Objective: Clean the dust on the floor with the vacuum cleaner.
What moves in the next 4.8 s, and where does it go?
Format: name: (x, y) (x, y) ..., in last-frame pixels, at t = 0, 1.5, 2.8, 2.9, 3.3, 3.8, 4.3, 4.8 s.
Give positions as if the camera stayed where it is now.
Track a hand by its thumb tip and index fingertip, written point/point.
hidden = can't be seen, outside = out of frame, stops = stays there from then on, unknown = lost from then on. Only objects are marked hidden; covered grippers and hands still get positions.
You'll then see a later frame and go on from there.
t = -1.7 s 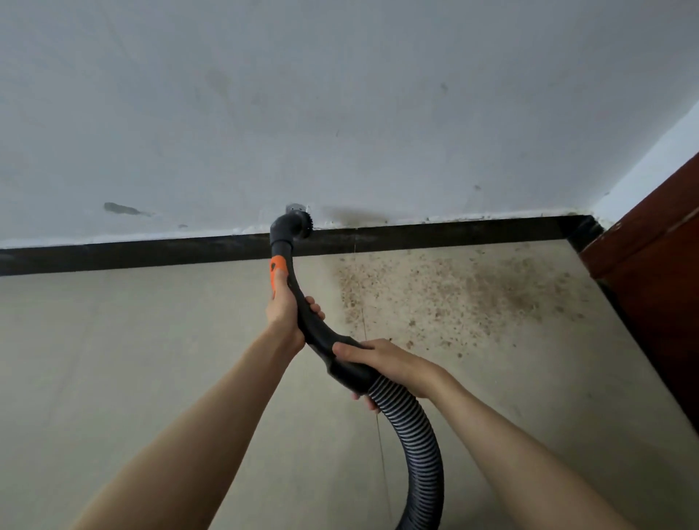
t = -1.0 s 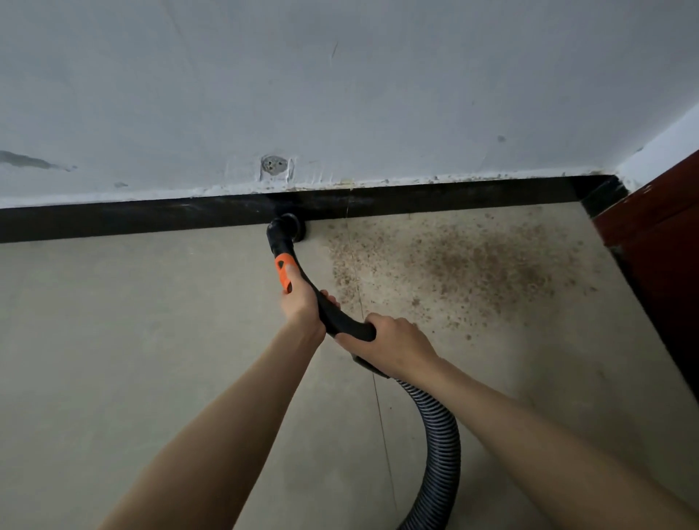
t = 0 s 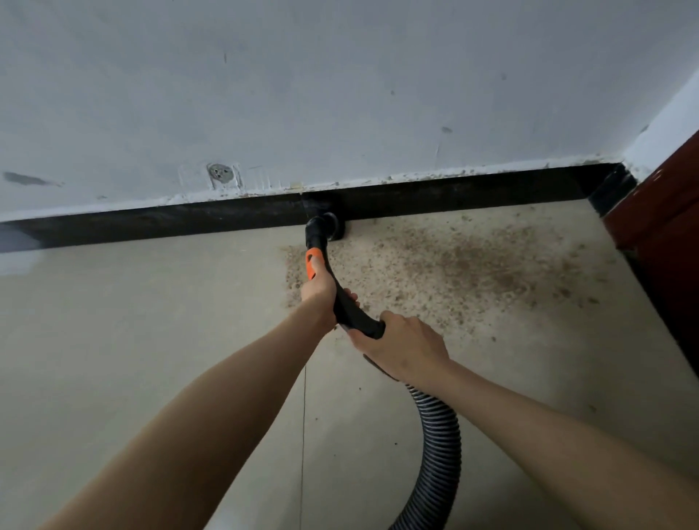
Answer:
black and orange vacuum wand with hose: (346, 308) (261, 325) (376, 321) (388, 318) (403, 306) (301, 316) (282, 346) (315, 348)
left hand: (318, 249)/(335, 280) (232, 269)/(258, 299) (370, 259)/(372, 289) (384, 254)/(384, 286) (403, 245)/(402, 277) (284, 262)/(300, 291) (260, 289)/(280, 319) (295, 289)/(310, 319)
right hand: (345, 323)/(379, 336) (251, 336)/(287, 352) (369, 332)/(393, 374) (381, 327)/(403, 369) (395, 313)/(406, 342) (296, 325)/(320, 352) (276, 358)/(300, 381) (310, 362)/(335, 388)

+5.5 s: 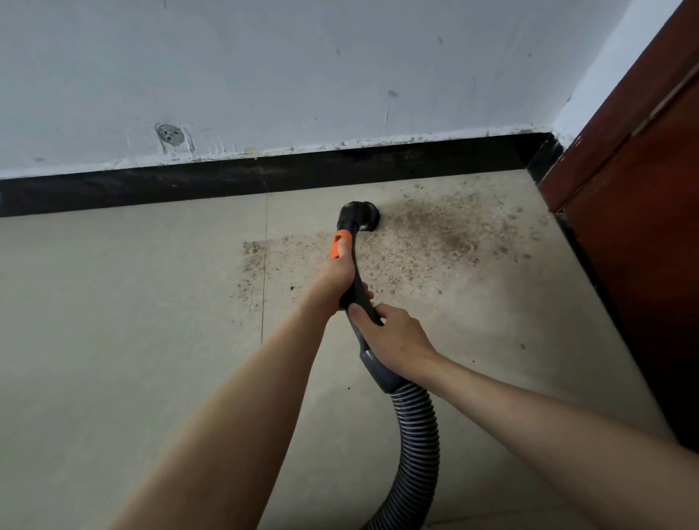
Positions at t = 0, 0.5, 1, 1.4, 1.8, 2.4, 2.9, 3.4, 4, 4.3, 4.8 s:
black and orange vacuum wand with hose: (356, 294) (363, 269) (285, 275) (229, 300) (232, 321) (279, 327) (334, 321) (376, 308) (264, 314) (240, 343) (284, 341)
left hand: (349, 232)/(352, 267) (360, 210)/(363, 246) (267, 221)/(278, 252) (208, 252)/(226, 278) (202, 273)/(226, 299) (257, 270)/(274, 303) (322, 260)/(329, 294) (374, 249)/(374, 286) (244, 268)/(259, 291) (223, 298)/(235, 317) (269, 295)/(282, 316)
right hand: (351, 300)/(362, 330) (356, 272)/(367, 302) (279, 280)/(301, 309) (227, 310)/(253, 333) (224, 331)/(261, 355) (272, 334)/(297, 370) (327, 329)/(341, 368) (368, 313)/(378, 351) (261, 321)/(285, 353) (238, 354)/(270, 382) (275, 354)/(301, 384)

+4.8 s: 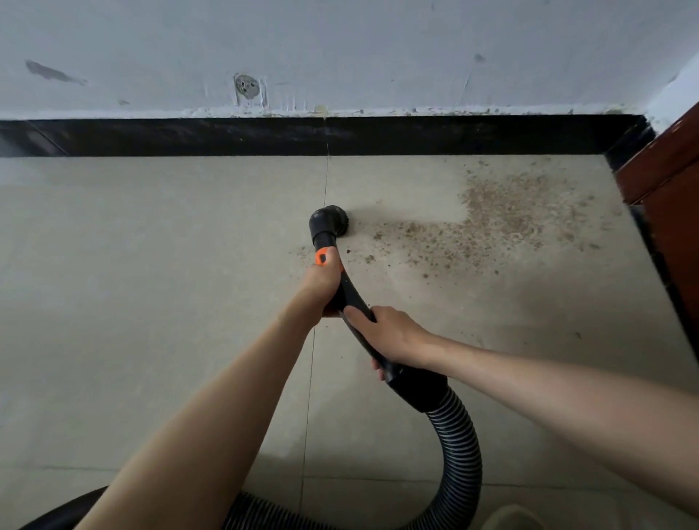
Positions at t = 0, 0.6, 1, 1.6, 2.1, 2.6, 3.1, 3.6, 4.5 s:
black and orange vacuum wand with hose: (348, 297) (423, 294) (452, 279) (346, 279) (315, 339) (332, 299) (335, 348) (345, 281) (312, 399)
left hand: (336, 252)/(344, 275) (424, 249)/(420, 275) (456, 230)/(446, 258) (333, 241)/(338, 258) (300, 300)/(312, 321) (323, 262)/(327, 292) (324, 312)/(331, 332) (340, 255)/(345, 273) (314, 351)/(318, 376)
right hand: (343, 307)/(364, 339) (417, 301)/(423, 350) (441, 283)/(443, 322) (343, 286)/(362, 319) (313, 351)/(335, 379) (329, 301)/(342, 328) (329, 353)/(345, 389) (337, 282)/(348, 313) (299, 400)/(296, 438)

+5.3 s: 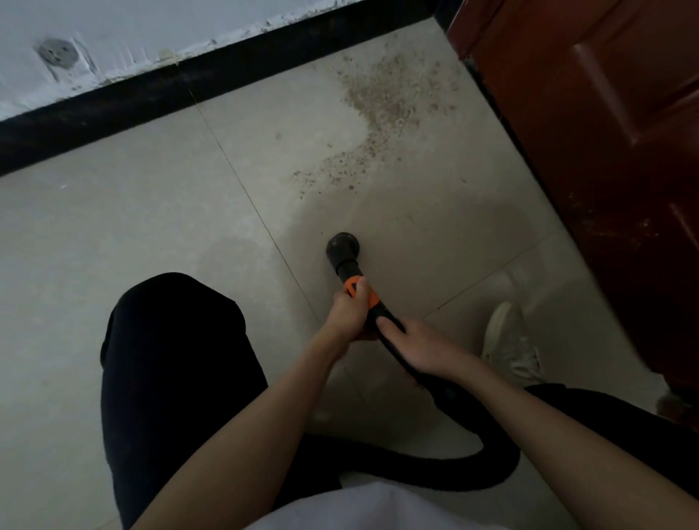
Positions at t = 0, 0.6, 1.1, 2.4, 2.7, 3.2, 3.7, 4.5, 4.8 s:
black and orange vacuum wand with hose: (379, 314) (339, 251) (362, 282) (383, 272) (366, 221) (387, 254) (416, 274) (390, 286) (408, 318)
left hand: (363, 277)/(363, 298) (308, 199)/(318, 216) (338, 230)/(345, 250) (369, 223)/(356, 243) (350, 172)/(346, 194) (373, 203)/(358, 223) (403, 223)/(384, 242) (384, 232)/(366, 249) (410, 266)/(394, 277)
right hand: (376, 315)/(379, 340) (356, 278)/(370, 287) (386, 316)/(397, 326) (393, 294)/(409, 310) (372, 234)/(393, 257) (393, 272)/(406, 287) (421, 293)/(433, 310) (396, 308)/(407, 324) (403, 341)/(412, 359)

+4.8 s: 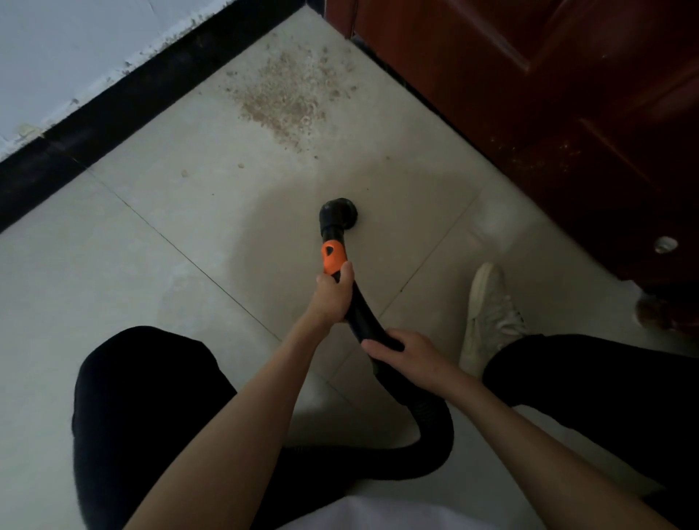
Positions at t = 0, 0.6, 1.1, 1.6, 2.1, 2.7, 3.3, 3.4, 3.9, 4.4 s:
black and orange vacuum wand with hose: (362, 317) (391, 301) (327, 246) (315, 181) (285, 137) (254, 160) (255, 155) (258, 152) (269, 126) (289, 139)
left hand: (349, 264)/(340, 278) (386, 246)/(372, 261) (307, 197)/(298, 221) (281, 142)/(287, 167) (249, 103)/(260, 130) (235, 138)/(233, 158) (220, 129)/(219, 144) (220, 127)/(223, 139) (218, 91)/(229, 107) (250, 118)/(263, 132)
right hand: (360, 343)/(374, 358) (386, 316)/(397, 334) (326, 262)/(348, 277) (320, 189)/(344, 202) (290, 144)/(316, 152) (265, 164)/(289, 176) (307, 170)/(312, 167) (306, 157)/(316, 161) (322, 118)/(339, 159) (327, 146)/(342, 157)

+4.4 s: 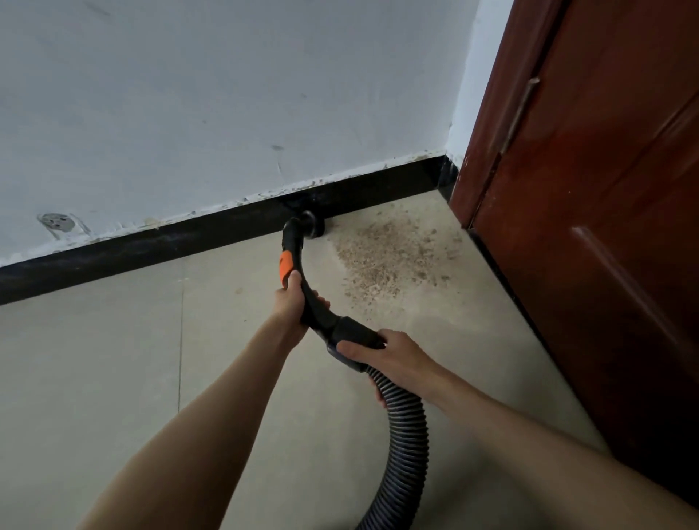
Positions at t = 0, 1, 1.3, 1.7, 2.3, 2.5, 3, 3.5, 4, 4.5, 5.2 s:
black and orange vacuum wand with hose: (316, 311) (383, 295) (351, 309) (314, 325) (340, 328) (354, 323) (388, 309) (325, 305) (326, 349) (372, 329) (366, 312)
left hand: (298, 274)/(308, 289) (377, 242)/(368, 260) (338, 257)/(335, 273) (292, 278)/(296, 292) (326, 276)/(323, 292) (342, 270)/(338, 284) (385, 251)/(368, 265) (318, 257)/(312, 264) (317, 290)/(310, 303) (366, 270)/(357, 287) (366, 257)/(351, 270)
right hand: (334, 345)/(359, 360) (395, 329)/(401, 349) (366, 341)/(382, 361) (336, 350)/(356, 369) (356, 362)/(374, 384) (372, 354)/(386, 380) (399, 335)/(405, 366) (343, 332)/(354, 364) (329, 373)/(340, 391) (378, 353)/(389, 380) (371, 332)/(378, 356)

